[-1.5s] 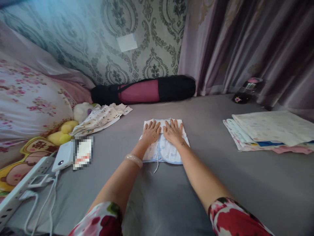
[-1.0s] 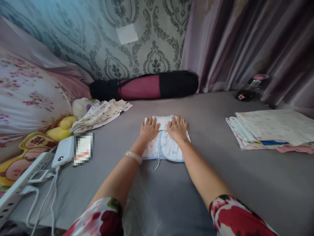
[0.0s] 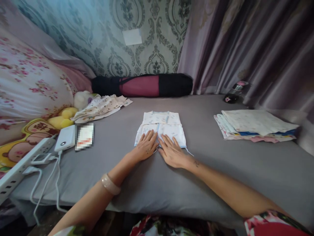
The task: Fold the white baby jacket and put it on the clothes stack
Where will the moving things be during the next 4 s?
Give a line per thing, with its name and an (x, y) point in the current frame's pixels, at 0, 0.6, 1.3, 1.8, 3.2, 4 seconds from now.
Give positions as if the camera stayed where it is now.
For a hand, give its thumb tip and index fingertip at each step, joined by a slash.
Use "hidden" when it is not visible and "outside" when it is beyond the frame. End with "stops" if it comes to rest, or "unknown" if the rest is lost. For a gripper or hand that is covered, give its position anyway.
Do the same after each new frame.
white baby jacket with blue trim: (161, 130) (161, 130) (161, 126) (162, 119) stops
left hand: (157, 144)/(157, 134) (139, 139)/(136, 133) (141, 132)/(143, 131) (143, 116)/(143, 120) (158, 116)/(158, 114) (160, 118)/(160, 114)
right hand: (160, 150)/(159, 139) (184, 138)/(182, 136) (180, 133)/(178, 133) (181, 117)/(178, 113) (170, 114)/(169, 114) (162, 118)/(162, 113)

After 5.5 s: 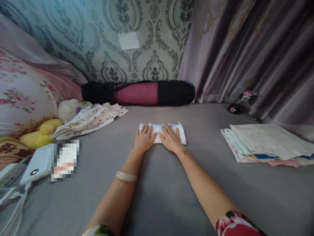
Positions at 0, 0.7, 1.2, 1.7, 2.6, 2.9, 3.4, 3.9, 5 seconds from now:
left hand: (155, 134)/(153, 128) (149, 131)/(145, 125) (147, 130)/(144, 124) (152, 132)/(150, 127) (151, 127)/(152, 122) (139, 126)/(141, 121) (130, 129)/(132, 124) stops
right hand: (161, 133)/(162, 127) (172, 130)/(175, 125) (173, 129)/(175, 123) (170, 131)/(171, 125) (160, 130)/(161, 125) (152, 132)/(154, 126) (145, 131)/(146, 125) (142, 132)/(144, 125) (145, 133)/(147, 127)

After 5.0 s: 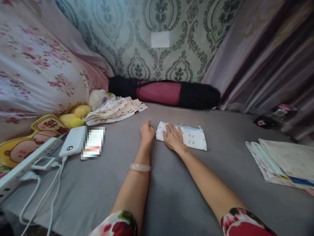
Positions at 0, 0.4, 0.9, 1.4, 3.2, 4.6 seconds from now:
white baby jacket with blue trim: (183, 136) (183, 136) (183, 136) (183, 136) (182, 136) (187, 154)
left hand: (149, 126)/(150, 121) (151, 126)/(152, 121) (152, 126)/(154, 122) (169, 129)/(172, 125) (168, 129)/(169, 126) (159, 155)/(169, 152)
right hand: (164, 132)/(166, 125) (170, 131)/(171, 124) (174, 132)/(174, 126) (187, 134)/(187, 128) (195, 132)/(193, 129) (217, 168)/(204, 165)

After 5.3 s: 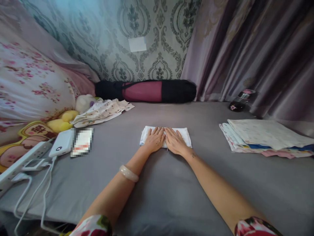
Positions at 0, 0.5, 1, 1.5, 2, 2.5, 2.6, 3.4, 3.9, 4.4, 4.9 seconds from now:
left hand: (164, 136)/(164, 129) (162, 133)/(160, 127) (162, 133)/(161, 129) (164, 136)/(163, 129) (161, 135)/(159, 129) (159, 133)/(158, 129) (158, 133)/(156, 129) (152, 132)/(151, 127) (143, 128)/(142, 123) (141, 128)/(142, 124) (138, 128)/(141, 123)
right hand: (166, 137)/(164, 130) (166, 135)/(165, 127) (166, 134)/(167, 127) (167, 135)/(169, 129) (169, 135)/(170, 129) (171, 133)/(174, 129) (172, 134)/(175, 128) (177, 133)/(182, 128) (168, 134)/(169, 128) (159, 131)/(161, 126) (154, 133)/(157, 127)

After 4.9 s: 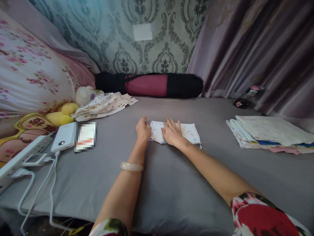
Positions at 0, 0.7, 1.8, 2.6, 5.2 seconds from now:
white baby jacket with blue trim: (175, 133) (175, 133) (175, 133) (175, 133) (208, 125)
left hand: (145, 123)/(147, 117) (144, 123)/(146, 118) (161, 129)/(164, 125) (172, 132)/(170, 125) (192, 118)/(188, 121)
right hand: (163, 128)/(164, 123) (153, 128)/(156, 121) (164, 129)/(164, 123) (179, 130)/(179, 124) (237, 126)/(238, 128)

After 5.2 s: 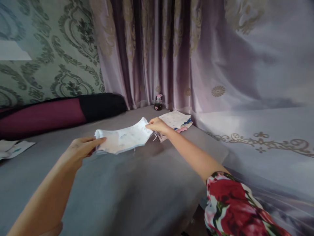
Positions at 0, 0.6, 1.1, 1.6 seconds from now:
white baby jacket with blue trim: (124, 138) (169, 114) (174, 114) (171, 118)
left hand: (105, 139)/(101, 144) (159, 118)/(157, 120) (166, 117)/(164, 119) (163, 121)/(161, 123)
right hand: (148, 128)/(149, 129) (181, 107)/(181, 108) (184, 106)/(184, 106) (184, 111)/(184, 110)

